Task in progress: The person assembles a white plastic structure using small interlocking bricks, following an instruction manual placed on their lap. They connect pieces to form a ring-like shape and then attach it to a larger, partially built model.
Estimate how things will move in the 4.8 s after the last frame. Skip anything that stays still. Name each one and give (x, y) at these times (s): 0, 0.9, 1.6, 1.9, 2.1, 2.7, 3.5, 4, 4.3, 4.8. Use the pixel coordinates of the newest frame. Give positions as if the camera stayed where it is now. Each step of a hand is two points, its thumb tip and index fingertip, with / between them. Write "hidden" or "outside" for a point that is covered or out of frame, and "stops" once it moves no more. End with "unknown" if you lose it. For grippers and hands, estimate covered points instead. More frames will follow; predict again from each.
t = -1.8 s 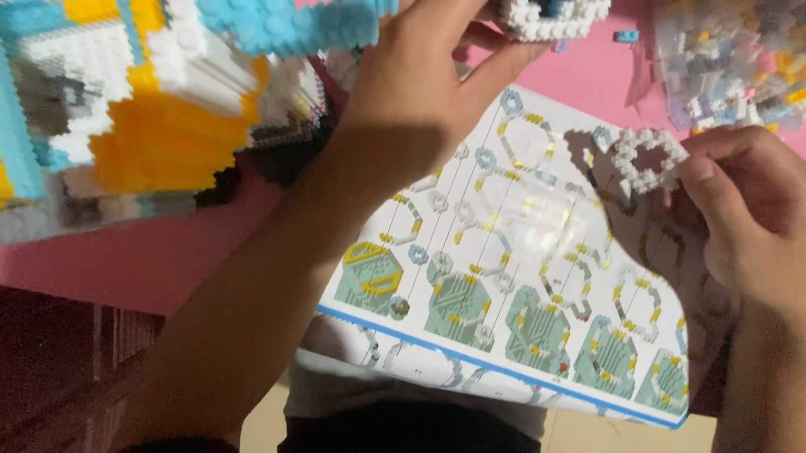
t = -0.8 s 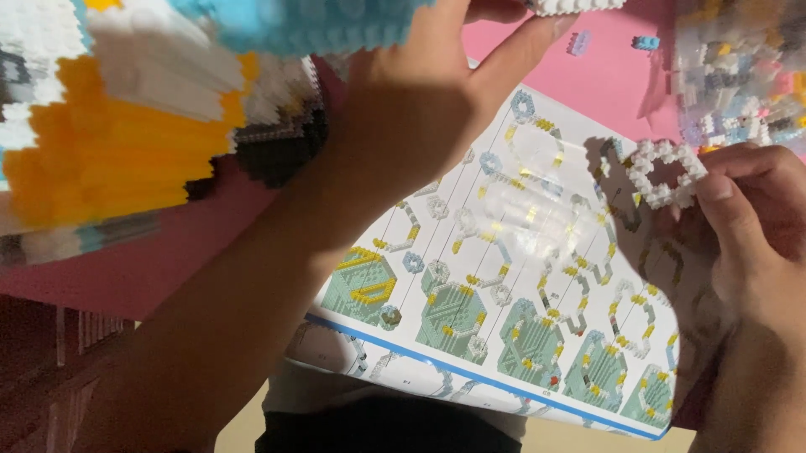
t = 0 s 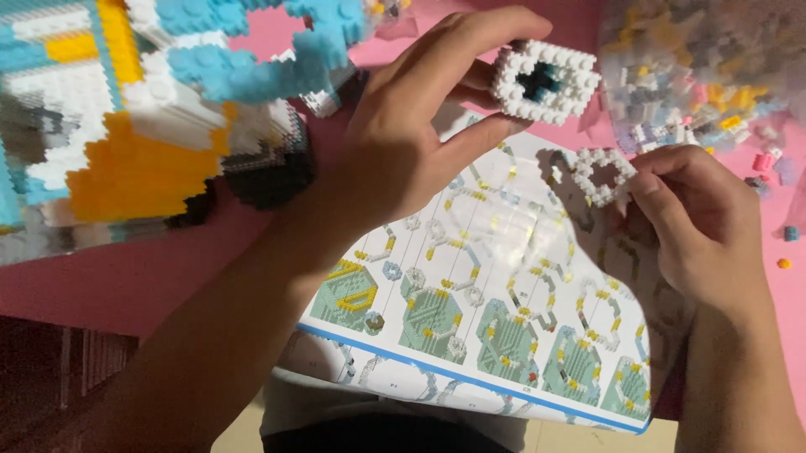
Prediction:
hollow white and teal brick tube: (543, 82) (576, 144) (590, 166) (584, 168) (571, 173) (551, 199) (568, 197) (574, 200) stops
left hand: (521, 129)/(542, 38) (545, 183)/(594, 104) (561, 214)/(595, 118) (549, 204)/(583, 131) (524, 208)/(568, 138) (546, 247)/(530, 190) (577, 245)/(557, 175) (573, 254)/(563, 170) stops
right hand: (642, 172)/(638, 187) (639, 173)/(632, 191) (638, 174)/(632, 189) (635, 176)/(628, 192) (634, 177)/(627, 193) (629, 177)/(616, 197) stops

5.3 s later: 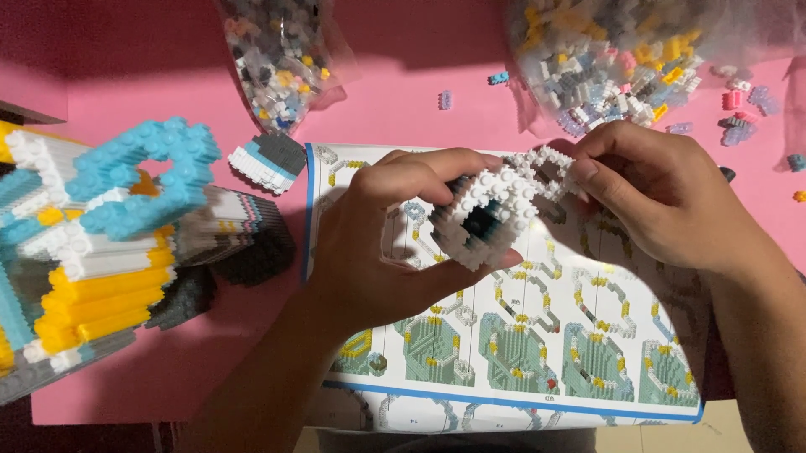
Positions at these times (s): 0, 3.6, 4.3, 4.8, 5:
hollow white and teal brick tube: (481, 219) (477, 162) (482, 188) (481, 201) (488, 210)
small white brick ring: (545, 172) (584, 132) (566, 148) stops
left hand: (512, 265)/(445, 198) (443, 180)/(434, 162) (471, 228)/(463, 150) (472, 248)/(464, 162) (470, 256)/(470, 169)
right hand: (578, 167)/(573, 183) (616, 126)/(619, 124) (596, 136)/(600, 153) stops

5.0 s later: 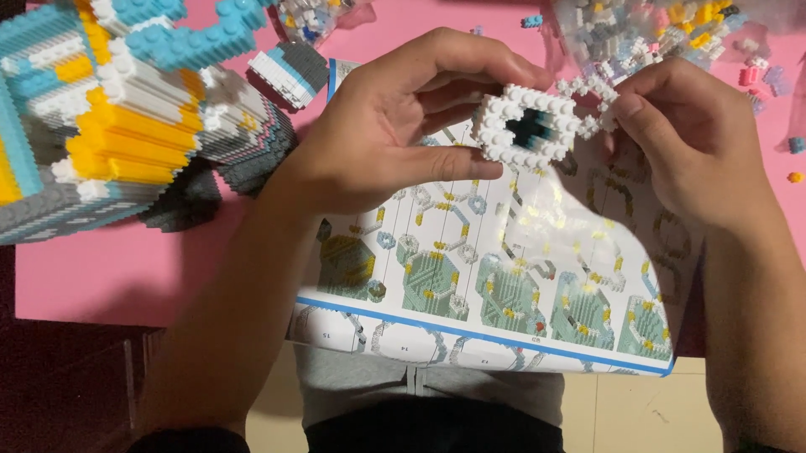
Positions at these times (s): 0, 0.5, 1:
small white brick ring: (588, 107) (589, 107) (568, 110)
right hand: (621, 97)/(620, 114) (621, 94)/(625, 112) (604, 97)/(604, 118)

